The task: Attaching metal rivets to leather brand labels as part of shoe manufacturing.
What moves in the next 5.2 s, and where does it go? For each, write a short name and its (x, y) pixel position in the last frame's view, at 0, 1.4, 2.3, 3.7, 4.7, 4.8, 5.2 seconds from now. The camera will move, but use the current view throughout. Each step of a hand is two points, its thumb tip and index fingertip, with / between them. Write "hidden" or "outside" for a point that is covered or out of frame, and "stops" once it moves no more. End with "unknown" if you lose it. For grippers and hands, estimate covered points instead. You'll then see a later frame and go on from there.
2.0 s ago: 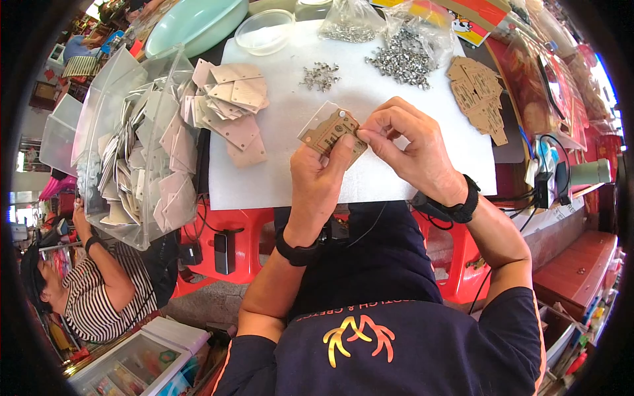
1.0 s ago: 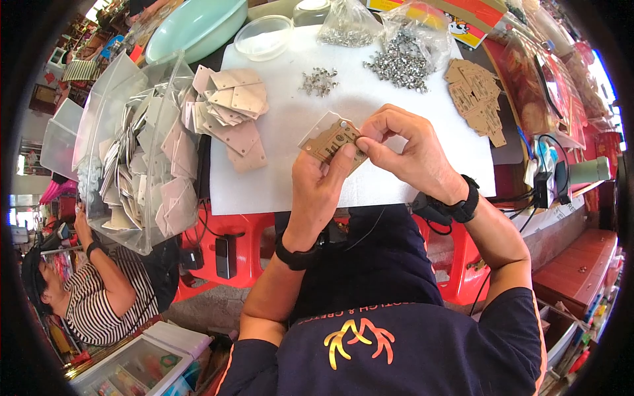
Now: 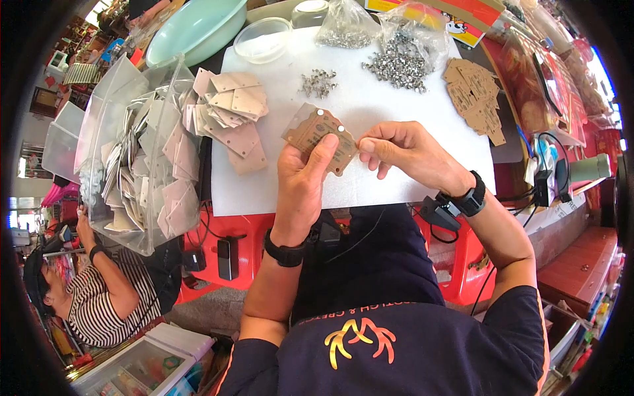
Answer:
brown printed leather label with backing piece: (320, 138) (292, 164) (293, 163) (298, 147) (307, 134) (308, 133) (315, 133)
left hand: (329, 136)/(333, 122) (311, 174)/(310, 158) (311, 174)/(309, 157) (317, 155)/(314, 138) (326, 145)/(323, 125) (327, 144)/(324, 125) (337, 147)/(332, 125)
right hand: (365, 143)/(361, 157) (329, 92)/(328, 90) (362, 102)/(364, 98) (365, 112)/(367, 109) (355, 133)/(357, 139) (351, 139)/(352, 147) (358, 139)/(353, 148)

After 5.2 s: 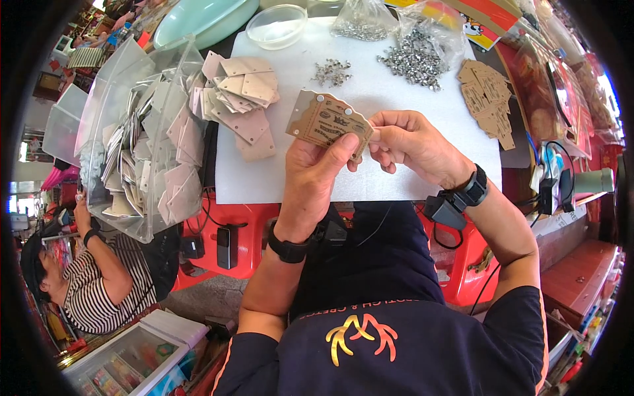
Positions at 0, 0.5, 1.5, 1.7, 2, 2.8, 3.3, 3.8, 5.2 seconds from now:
brown printed leather label with backing piece: (329, 122) (328, 120) (325, 121) (326, 119) (321, 128) (321, 133) (327, 138) (327, 138) (320, 135)
left hand: (351, 138)/(347, 116) (351, 135)/(347, 117) (354, 135)/(347, 116) (352, 131)/(347, 113) (347, 138)/(334, 113) (343, 143)/(343, 131) (350, 151)/(346, 128) (348, 152)/(343, 130) (342, 149)/(336, 126)
right hand: (372, 131)/(366, 140) (372, 135)/(364, 138) (375, 123)/(365, 138) (377, 122)/(366, 138) (365, 134)/(368, 143) (374, 44)/(381, 49) (359, 60)/(354, 59) (364, 66)/(366, 62) (364, 70)/(362, 82)

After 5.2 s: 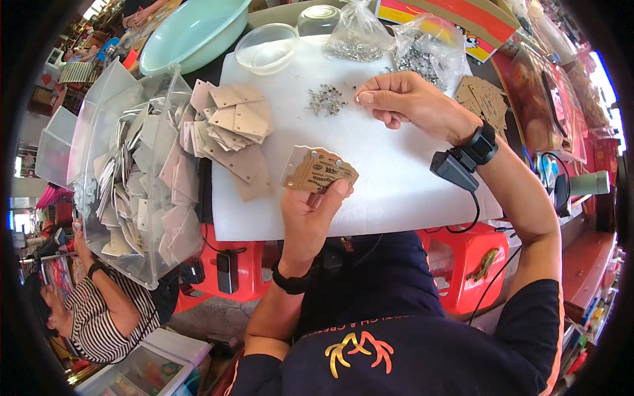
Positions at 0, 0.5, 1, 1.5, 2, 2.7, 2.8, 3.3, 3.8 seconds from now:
brown printed leather label with backing piece: (319, 171) (318, 158) (324, 154) (323, 156) (322, 157) (324, 160) (324, 160) (327, 166) (336, 164)
small silver rivet cap: (357, 99) (367, 152) (370, 165) (360, 165) (357, 163) (357, 162) (357, 162) hidden hidden
left hand: (342, 185)/(335, 161) (339, 167)/(336, 152) (349, 164)/(339, 140) (349, 165)/(334, 141) (349, 166)/(336, 144) (348, 165)/(341, 149) (349, 167)/(331, 140) (356, 176)/(342, 150) (361, 177)/(352, 151)
right hand: (362, 100)/(361, 111) (374, 154)/(371, 156) (378, 166)/(373, 165) (367, 172)/(368, 169) (365, 168)/(369, 166) (363, 167)/(364, 166) (364, 168)/(362, 166) (366, 174)/(368, 171) (372, 173)/(369, 176)

